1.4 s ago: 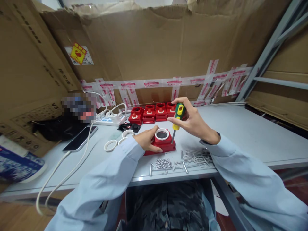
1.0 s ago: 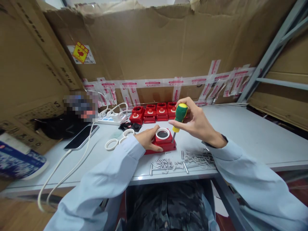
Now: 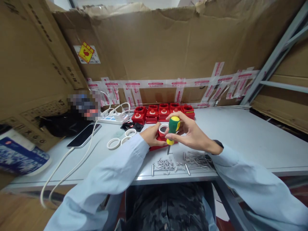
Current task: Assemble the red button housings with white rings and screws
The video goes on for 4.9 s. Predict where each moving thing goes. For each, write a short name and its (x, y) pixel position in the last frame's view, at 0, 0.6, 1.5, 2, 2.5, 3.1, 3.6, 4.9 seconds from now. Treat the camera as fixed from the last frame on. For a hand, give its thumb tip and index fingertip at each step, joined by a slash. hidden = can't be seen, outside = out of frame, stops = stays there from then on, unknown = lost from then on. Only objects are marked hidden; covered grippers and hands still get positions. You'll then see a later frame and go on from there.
green and yellow screwdriver: (172, 132) (177, 127) (169, 106) (166, 107) (166, 108) (161, 111) (156, 111) (157, 112)
red button housing with white ring: (161, 137) (162, 136) (170, 137) stops
right hand: (168, 139)/(168, 120) (171, 133)/(173, 116) (163, 107)/(170, 93) (160, 110)/(166, 97) (161, 110)/(166, 97) (156, 111)/(158, 98) (155, 111)/(149, 100) (149, 110)/(157, 101)

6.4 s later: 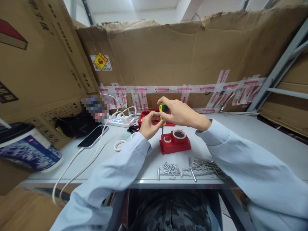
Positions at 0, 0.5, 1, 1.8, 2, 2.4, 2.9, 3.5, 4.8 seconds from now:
green and yellow screwdriver: (163, 116) (161, 116) (161, 117) (162, 116) (162, 117) (160, 118) (162, 117) (181, 140) (180, 125)
left hand: (167, 120)/(162, 117) (163, 121)/(164, 118) (166, 123)/(163, 119) (168, 149)/(166, 132) (168, 149)/(167, 130) (168, 148)/(165, 133) (168, 149)/(167, 129) (168, 150)/(168, 126) (166, 152)/(168, 129)
right hand: (158, 112)/(159, 105) (159, 114)/(158, 106) (159, 113)/(154, 109) (154, 113)/(160, 110) (155, 106)/(162, 105) (151, 110)/(161, 111) (155, 112)/(163, 110) (176, 131)/(180, 135) (176, 114)/(180, 118)

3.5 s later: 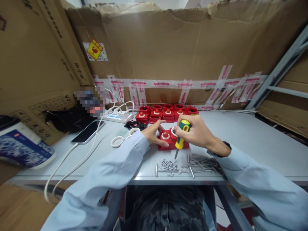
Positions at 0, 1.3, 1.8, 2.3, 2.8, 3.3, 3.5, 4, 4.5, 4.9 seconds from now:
green and yellow screwdriver: (181, 137) (181, 122) (174, 116) (170, 119) (165, 122) (163, 119) (163, 120) stops
left hand: (167, 146)/(167, 122) (165, 149)/(167, 125) (165, 150)/(165, 129) (164, 150)/(166, 125) (164, 149)/(167, 126) (168, 129)/(164, 120) (169, 130)/(165, 124) (170, 130)/(166, 123) (169, 131)/(161, 125) (169, 131)/(164, 126)
right hand: (176, 128)/(181, 132) (177, 110)/(182, 115) (170, 107)/(176, 111) (165, 110)/(171, 114) (158, 113)/(168, 116) (154, 109)/(162, 110) (159, 115)/(158, 111) (156, 115)/(165, 110) stops

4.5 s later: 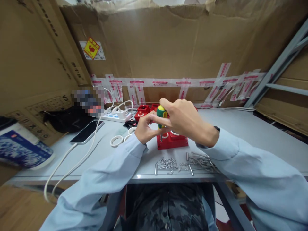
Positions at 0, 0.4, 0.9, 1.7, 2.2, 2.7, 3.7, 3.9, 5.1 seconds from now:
left hand: (169, 130)/(160, 124) (168, 129)/(164, 125) (169, 131)/(158, 114) (168, 132)/(159, 113) (167, 132)/(158, 114) (168, 132)/(158, 117) (165, 149)/(169, 132) stops
right hand: (152, 115)/(164, 109) (153, 114)/(162, 109) (152, 114)/(159, 108) (153, 115)/(161, 109) (154, 118)/(159, 111) (153, 120)/(152, 109) (157, 124)/(152, 115) (154, 125)/(149, 116) (156, 114)/(162, 113)

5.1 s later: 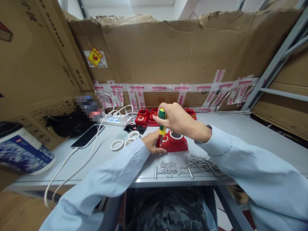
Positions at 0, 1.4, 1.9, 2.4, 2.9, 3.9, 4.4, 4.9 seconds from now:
green and yellow screwdriver: (162, 124) (216, 141) (223, 120) (200, 115) (192, 126) (194, 121) (194, 126) (184, 134)
red button housing with white ring: (172, 142) (163, 137) (165, 137) (167, 137) (167, 137) (161, 134) (163, 124) (159, 123)
small metal hammer with chain: hidden (212, 155) (208, 133) (194, 130) (194, 141) (189, 141) (189, 141) (190, 144)
left hand: (166, 152)/(168, 132) (159, 146)/(161, 127) (169, 141)/(173, 127) (178, 135)/(179, 139) (173, 136)/(177, 136) (162, 142)/(163, 124) (165, 134)/(162, 116) (161, 132)/(158, 115)
right hand: (155, 118)/(160, 117) (209, 143)/(211, 147) (208, 121)/(214, 125) (190, 117)/(195, 120) (187, 132)/(188, 133) (189, 127)/(189, 127) (181, 129)/(181, 128) (179, 139)/(176, 138)

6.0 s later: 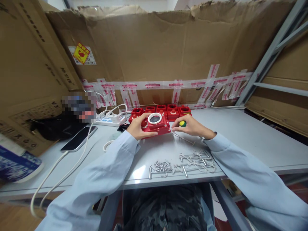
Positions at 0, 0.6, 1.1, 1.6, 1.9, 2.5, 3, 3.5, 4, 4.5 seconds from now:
green and yellow screwdriver: (183, 124) (186, 123) (185, 123) (184, 124) (183, 125) (184, 123) (183, 126) (183, 128) (199, 120) (197, 116)
red button housing with white ring: (155, 124) (156, 122) (156, 123) (156, 124) (156, 125) (158, 125) (158, 123) (160, 130) (157, 127) (160, 129)
left hand: (157, 133)/(154, 115) (157, 133)/(154, 115) (157, 134)/(154, 116) (157, 134)/(155, 117) (159, 134)/(154, 117) (160, 133)/(156, 116) (160, 134)/(154, 115) (160, 136)/(160, 120) (159, 136)/(152, 120) (161, 139)/(154, 124)
right hand: (172, 130)/(172, 130) (173, 129)/(173, 128) (172, 129)/(173, 128) (174, 129)/(173, 129) (173, 128)/(174, 130) (174, 126)/(174, 128) (174, 127)/(172, 128) (175, 131)/(175, 134) (199, 102)/(201, 100) (206, 100)/(212, 99)

